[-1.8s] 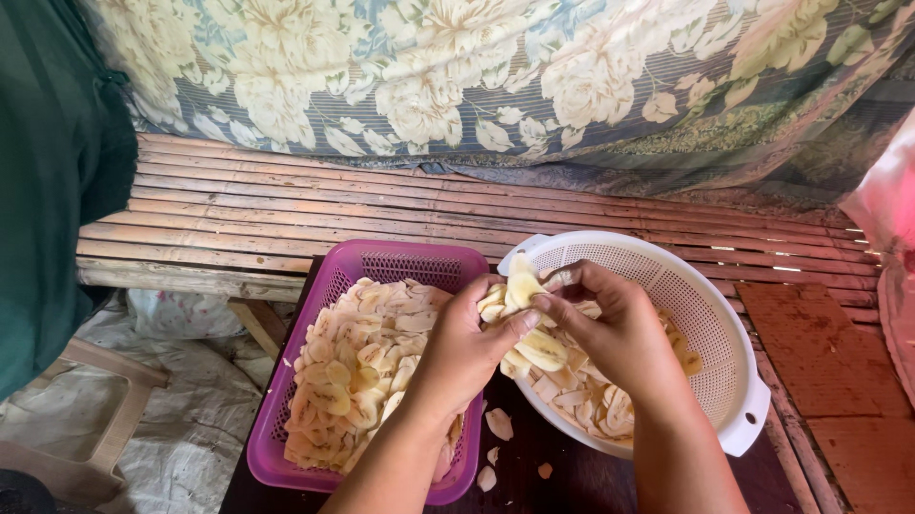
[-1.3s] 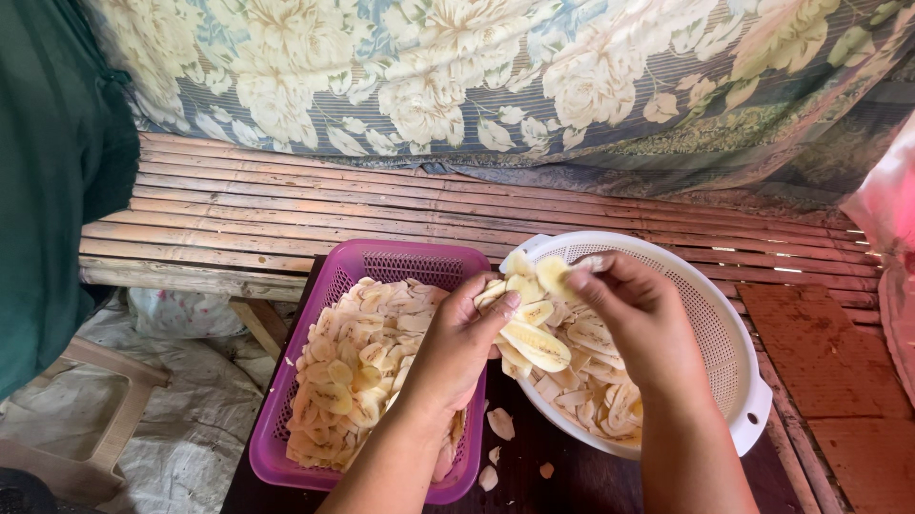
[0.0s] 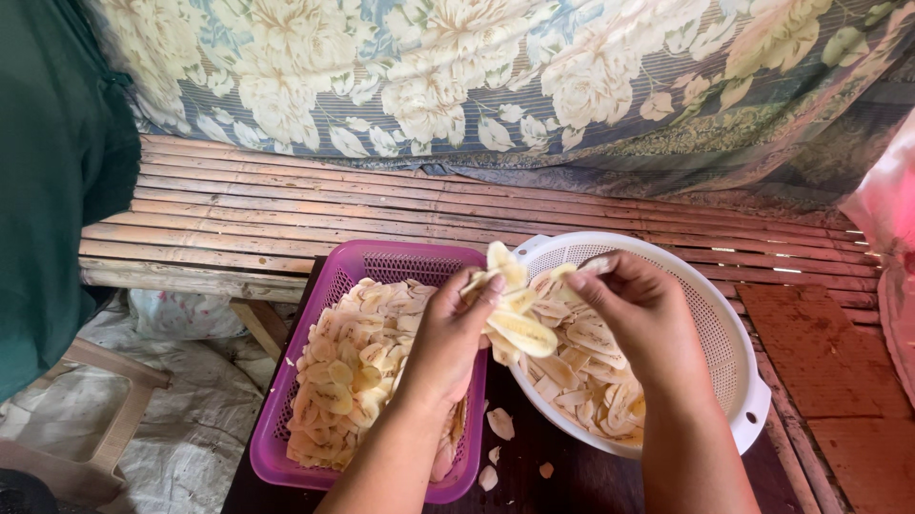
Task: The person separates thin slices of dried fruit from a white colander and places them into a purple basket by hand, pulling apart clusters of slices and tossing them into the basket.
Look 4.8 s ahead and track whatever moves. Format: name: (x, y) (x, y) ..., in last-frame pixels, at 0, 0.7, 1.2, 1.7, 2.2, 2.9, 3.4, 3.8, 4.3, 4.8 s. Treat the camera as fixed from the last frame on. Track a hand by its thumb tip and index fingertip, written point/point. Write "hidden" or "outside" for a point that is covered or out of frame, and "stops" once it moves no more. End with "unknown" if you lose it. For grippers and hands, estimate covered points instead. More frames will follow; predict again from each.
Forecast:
bunch of banana slices: (515, 304) (500, 279) (501, 288) (487, 280) (502, 281) (515, 281) (518, 290) (521, 292) (511, 289) (526, 317)
left hand: (497, 285)/(507, 286) (485, 312)/(486, 244) (486, 290)/(481, 258) (485, 290)/(480, 258) (508, 295)/(502, 262) (519, 323)/(514, 261) (507, 314)/(504, 256) (513, 316)/(509, 258) (500, 293)/(502, 259) (524, 304)/(536, 287)
right hand: (579, 282)/(575, 280) (618, 247)/(615, 251) (554, 300)/(551, 294) (599, 262)/(590, 265) (535, 309)/(530, 286) (531, 313)/(535, 285) (609, 260)/(611, 254) (556, 295)/(558, 281) (597, 266)/(600, 263) (545, 303)/(543, 272)

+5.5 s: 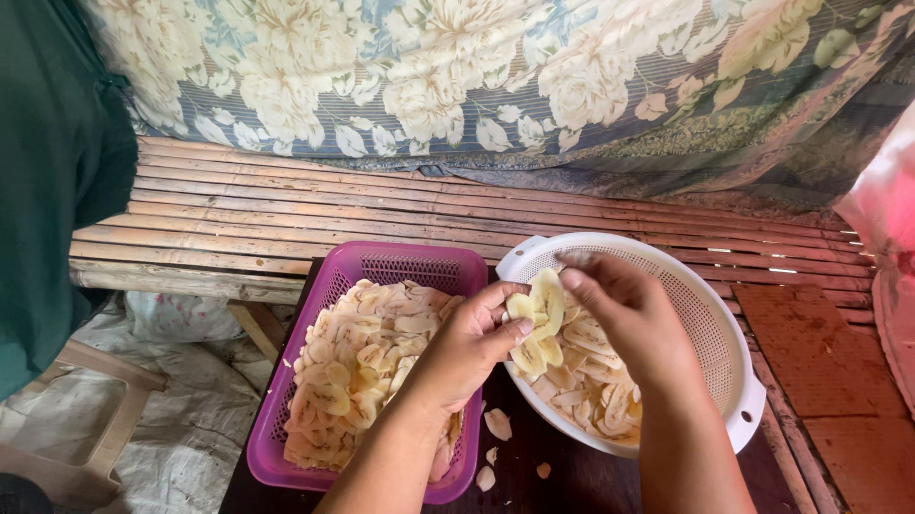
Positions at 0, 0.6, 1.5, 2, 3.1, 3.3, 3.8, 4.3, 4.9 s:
bunch of banana slices: (536, 323) (533, 336) (523, 318) (528, 323) (522, 305) (516, 298) (510, 301) (497, 286) (517, 302)
left hand: (532, 323)/(541, 297) (532, 327)/(541, 304) (508, 315)/(521, 281) (515, 323)/(527, 283) (503, 299)/(509, 276) (498, 295)/(502, 272) (484, 284)/(498, 267) (494, 311)/(481, 246) (515, 318)/(501, 255)
right hand: (572, 281)/(563, 267) (600, 259)/(592, 260) (672, 240)/(656, 233) (614, 251)/(614, 242) (589, 265)/(589, 259) (548, 304)/(541, 292) (603, 255)/(605, 245) (521, 314)/(515, 288) (591, 264)/(586, 256)

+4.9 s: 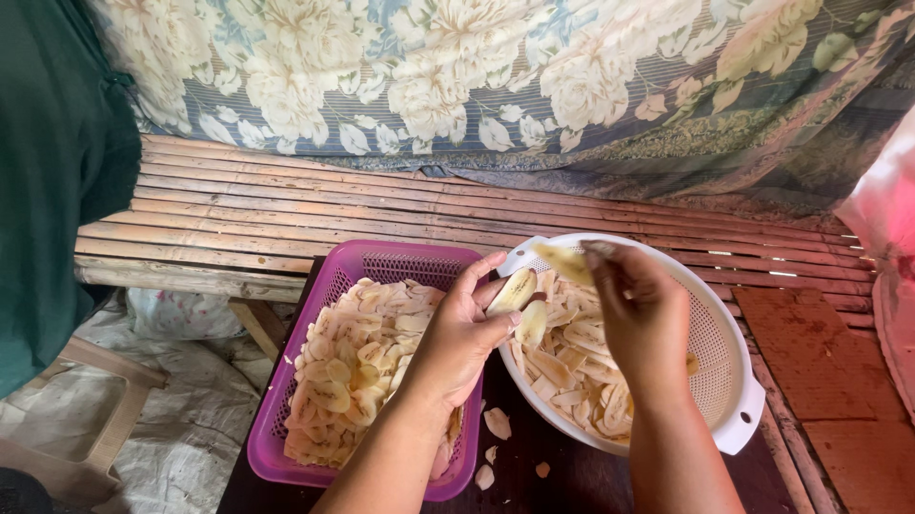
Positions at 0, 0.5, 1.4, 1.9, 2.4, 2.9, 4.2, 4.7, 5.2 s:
bunch of banana slices: (519, 303) (511, 295) (463, 271) (546, 301) hidden hidden hidden hidden hidden
small clump of banana slices: hidden hidden hidden hidden hidden hidden hidden (517, 336) (499, 323)
left hand: (517, 318)/(503, 255) (509, 308)/(494, 249) (468, 280)/(468, 250) (536, 308)/(535, 277) (429, 399)/(440, 384) (483, 337)/(479, 340) (373, 366)/(377, 355) (515, 330)/(522, 327) (502, 313)/(502, 306)
right hand: (593, 264)/(588, 256) (595, 269)/(586, 252) (614, 260)/(616, 247) (574, 295)/(561, 279) (608, 257)/(600, 268) (514, 350)/(509, 313) (626, 251)/(619, 244) (531, 323)/(528, 301) (601, 266)/(610, 265)

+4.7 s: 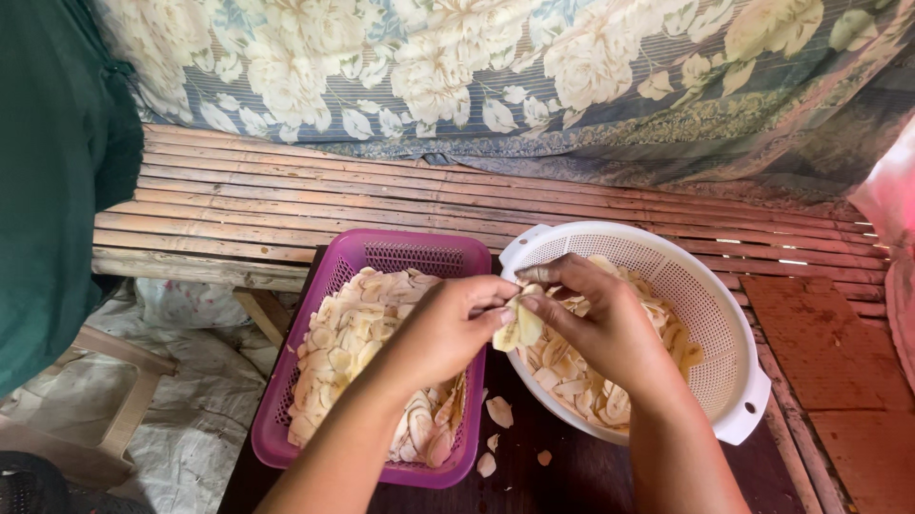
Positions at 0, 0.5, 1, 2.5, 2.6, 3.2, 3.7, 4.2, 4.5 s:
small clump of banana slices: (518, 321) (500, 308) (530, 299) hidden hidden hidden hidden hidden hidden
bunch of banana slices: hidden hidden hidden (359, 320) (358, 319) (341, 304) (442, 281) (501, 281) (468, 275)
left hand: (516, 315)/(523, 312) (502, 298)/(503, 290) (533, 285)/(533, 279) (350, 333)/(371, 299) (351, 335)/(370, 300) (355, 308)/(363, 295) (435, 260)/(448, 247) (479, 261)/(488, 239) (452, 258)/(459, 238)
right hand: (531, 308)/(529, 285) (604, 249)/(614, 249) (557, 287)/(546, 274) (604, 247)/(599, 249) (604, 248)/(600, 251) (599, 248)/(601, 259) (557, 285)/(548, 261) (550, 302)/(546, 261) (563, 293)/(559, 268)

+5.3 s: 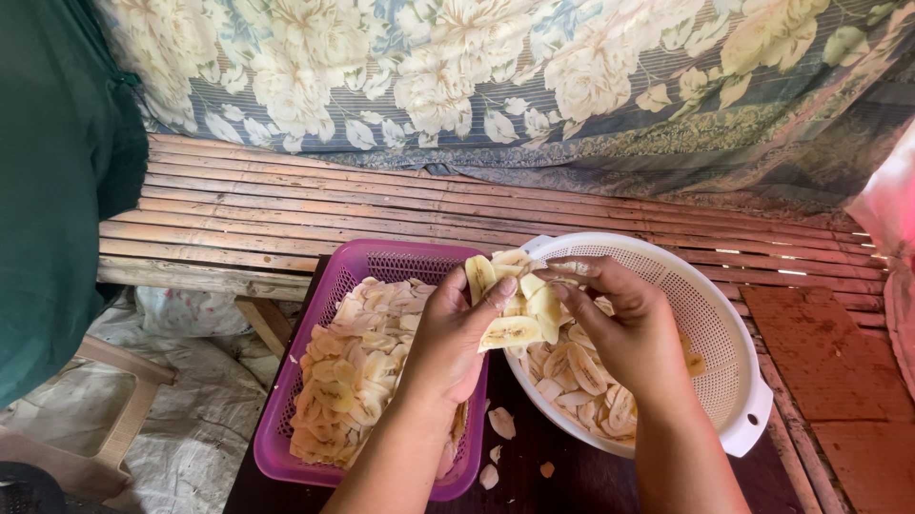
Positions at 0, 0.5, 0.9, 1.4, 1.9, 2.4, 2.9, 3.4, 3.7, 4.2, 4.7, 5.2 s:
bunch of banana slices: (512, 298) (499, 291) (493, 288) (481, 286) (504, 293) (509, 296) (501, 295) (516, 303) stops
left hand: (507, 287)/(505, 266) (500, 284)/(488, 252) (494, 283)/(484, 252) (483, 277)/(472, 249) (507, 287)/(500, 259) (498, 289)/(502, 257) (499, 286)/(497, 257) (520, 296)/(512, 266) (524, 300)/(516, 266) (527, 299)/(519, 269) (518, 294)/(516, 268) (514, 291)/(512, 268)
right hand: (565, 294)/(556, 276) (616, 262)/(604, 233) (646, 248)/(640, 230) (538, 382)/(532, 370) (541, 310)/(548, 298) (578, 288)/(564, 265) (635, 252)/(628, 241) (554, 294)/(549, 280) (555, 292)/(551, 280) (552, 303)/(545, 290) (614, 253)/(612, 237) (578, 277)/(572, 276)

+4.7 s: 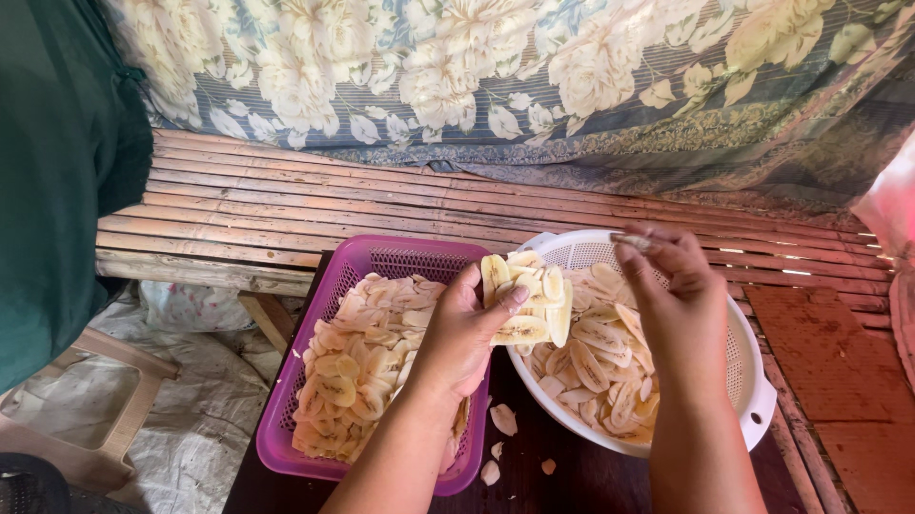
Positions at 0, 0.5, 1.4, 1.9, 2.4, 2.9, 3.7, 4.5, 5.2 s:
bunch of banana slices: (526, 298) (522, 299) (526, 303) (506, 283) (506, 286) (505, 279) (516, 289) (515, 292) (507, 285)
left hand: (522, 291)/(520, 264) (518, 288)/(516, 265) (514, 295)/(507, 261) (496, 288)/(491, 247) (494, 285)/(489, 244) (491, 284)/(485, 242) (515, 304)/(502, 248) (511, 291)/(495, 245) (494, 287)/(482, 242)
right hand: (619, 250)/(617, 235) (582, 274)/(576, 273) (546, 294)/(545, 281) (525, 321)/(527, 290) (562, 298)/(565, 289) (621, 255)/(634, 229) (548, 299)/(559, 273) (555, 297)/(560, 284) (584, 278)/(581, 271)

